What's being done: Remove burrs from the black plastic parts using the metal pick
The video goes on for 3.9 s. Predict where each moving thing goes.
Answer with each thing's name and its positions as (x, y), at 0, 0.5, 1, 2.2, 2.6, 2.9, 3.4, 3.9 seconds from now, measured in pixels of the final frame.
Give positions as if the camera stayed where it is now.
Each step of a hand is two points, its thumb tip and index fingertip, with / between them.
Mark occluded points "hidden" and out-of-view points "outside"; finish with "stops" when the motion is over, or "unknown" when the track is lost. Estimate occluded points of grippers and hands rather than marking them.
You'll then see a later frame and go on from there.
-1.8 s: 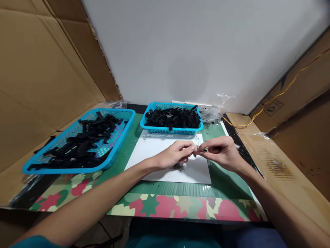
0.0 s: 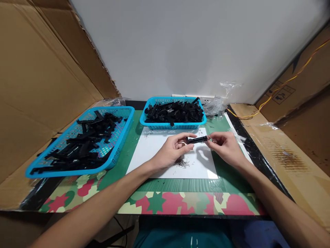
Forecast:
black plastic part: (197, 140) (193, 148) (196, 151) (195, 151) (196, 149) (196, 149) (197, 150) (189, 134)
left hand: (196, 143)/(196, 137) (195, 151)/(196, 147) (200, 157)/(199, 153) (198, 157)/(196, 157) (196, 154)/(196, 154) (196, 155)/(196, 154) (196, 154)/(196, 154) (191, 139)/(191, 138)
right hand: (206, 142)/(207, 145) (205, 147)/(206, 151) (205, 149)/(205, 153) (211, 142)/(205, 143) (206, 135)/(207, 140) (203, 138)/(205, 142) (202, 141)/(203, 144) (193, 161)/(194, 160)

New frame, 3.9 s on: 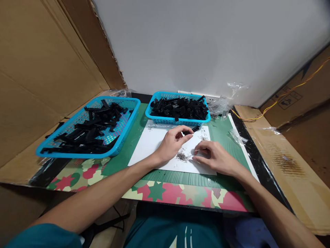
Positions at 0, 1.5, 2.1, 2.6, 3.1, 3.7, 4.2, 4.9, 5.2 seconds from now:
black plastic part: (192, 130) (197, 144) (198, 130) (201, 135) (203, 138) stops
left hand: (194, 135)/(194, 134) (198, 149)/(200, 151) (194, 140)/(200, 137) (197, 145)/(196, 135) (199, 147)/(203, 136) (199, 148)/(204, 138) (200, 148)/(205, 138) (200, 148)/(205, 139) (199, 147)/(204, 141)
right hand: (194, 157)/(195, 155) (199, 147)/(202, 150) (204, 144)/(204, 147) (205, 146)/(202, 149) (205, 149)/(202, 153) (204, 149)/(206, 157) (204, 149)/(205, 158) (204, 150)/(205, 159) (202, 149)/(200, 154)

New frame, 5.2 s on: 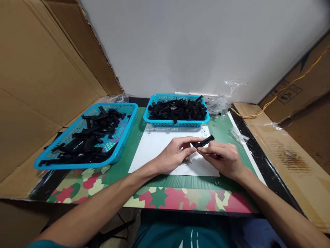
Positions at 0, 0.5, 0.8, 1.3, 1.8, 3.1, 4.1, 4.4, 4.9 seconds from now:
black plastic part: (204, 142) (202, 145) (194, 137) (191, 131) (193, 132) (201, 134) (202, 139) (204, 140) (205, 140)
thin metal pick: (205, 156) hidden hidden hidden hidden (212, 158) (210, 161) (210, 160) (215, 162)
left hand: (199, 149)/(204, 142) (200, 149)/(201, 142) (193, 138)/(192, 136) (194, 140)/(192, 138) (196, 141)/(194, 140) (200, 145)/(201, 142) (201, 150)/(201, 137) (199, 149)/(203, 139) (202, 151)/(203, 139)
right hand: (203, 151)/(202, 156) (204, 146)/(202, 148) (201, 152)/(200, 148) (197, 168)/(198, 170) (200, 155)/(202, 159) (207, 146)/(204, 148) (208, 150)/(202, 155) (205, 149)/(202, 153) (204, 152)/(203, 156)

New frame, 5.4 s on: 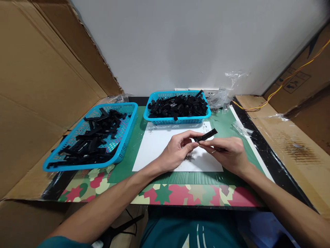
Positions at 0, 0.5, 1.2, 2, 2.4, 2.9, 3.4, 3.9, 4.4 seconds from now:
black plastic part: (206, 136) (203, 140) (204, 146) (200, 148) (204, 143) (197, 135) (194, 138) stops
thin metal pick: (213, 152) (214, 142) (215, 129) (205, 136) (218, 126) (216, 133) (216, 136) (216, 139) (216, 139)
left hand: (202, 143)/(204, 136) (201, 141)/(201, 134) (201, 152)/(199, 149) (202, 152)/(199, 154) (200, 147)/(198, 144) (193, 137)/(190, 137) (191, 138)/(190, 139) stops
right hand: (204, 145)/(201, 148) (207, 142)/(203, 142) (208, 134)/(206, 136) (202, 141)/(203, 146) (213, 128)/(212, 133) (215, 128)/(212, 131) (212, 135)/(210, 123) (238, 158)/(233, 139) (224, 217)/(228, 181)

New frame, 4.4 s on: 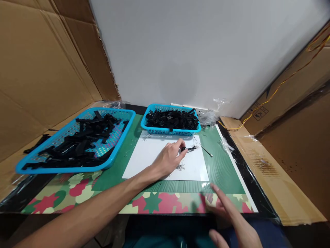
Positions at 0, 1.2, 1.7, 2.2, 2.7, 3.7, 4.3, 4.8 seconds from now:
black plastic part: (189, 149) (191, 142) (191, 145) (178, 108) hidden hidden hidden hidden
black plastic part: hidden hidden hidden hidden hidden (93, 124) (181, 137) (188, 146)
thin metal pick: (207, 152) (207, 152) (205, 151) (203, 150) (205, 148) (207, 145) (202, 156) (203, 149)
left hand: (186, 149)/(184, 150) (186, 148)/(186, 145) (186, 150)/(187, 151) (177, 109)/(177, 109) (164, 111)/(165, 108) (100, 127)/(97, 127) (175, 140)/(174, 136) (189, 143)/(185, 143)
right hand: (211, 223)/(215, 187) (203, 130)/(199, 132) (197, 143)/(194, 144) (206, 148)/(212, 154) (210, 157)/(215, 159) (205, 150)/(207, 154) (208, 152)/(207, 154) (213, 146)/(210, 146)

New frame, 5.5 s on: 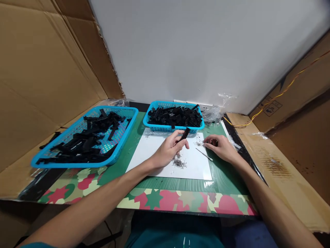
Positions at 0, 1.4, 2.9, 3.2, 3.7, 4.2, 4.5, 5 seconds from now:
black plastic part: (184, 136) (188, 140) (190, 153) (190, 153) (189, 151) (184, 144) (185, 141) (184, 137)
left hand: (188, 140)/(188, 135) (195, 147)/(190, 152) (194, 159)/(195, 154) (194, 158)/(195, 154) (193, 154)/(194, 151) (189, 147)/(190, 140) (188, 145)/(191, 144) (185, 142)/(187, 143)
right hand: (204, 143)/(204, 144) (196, 151)/(195, 150) (197, 149)/(199, 152) (197, 149)/(199, 152) (197, 147)/(198, 152) (189, 159)/(187, 161) (190, 158)/(189, 162) (192, 156)/(190, 156)

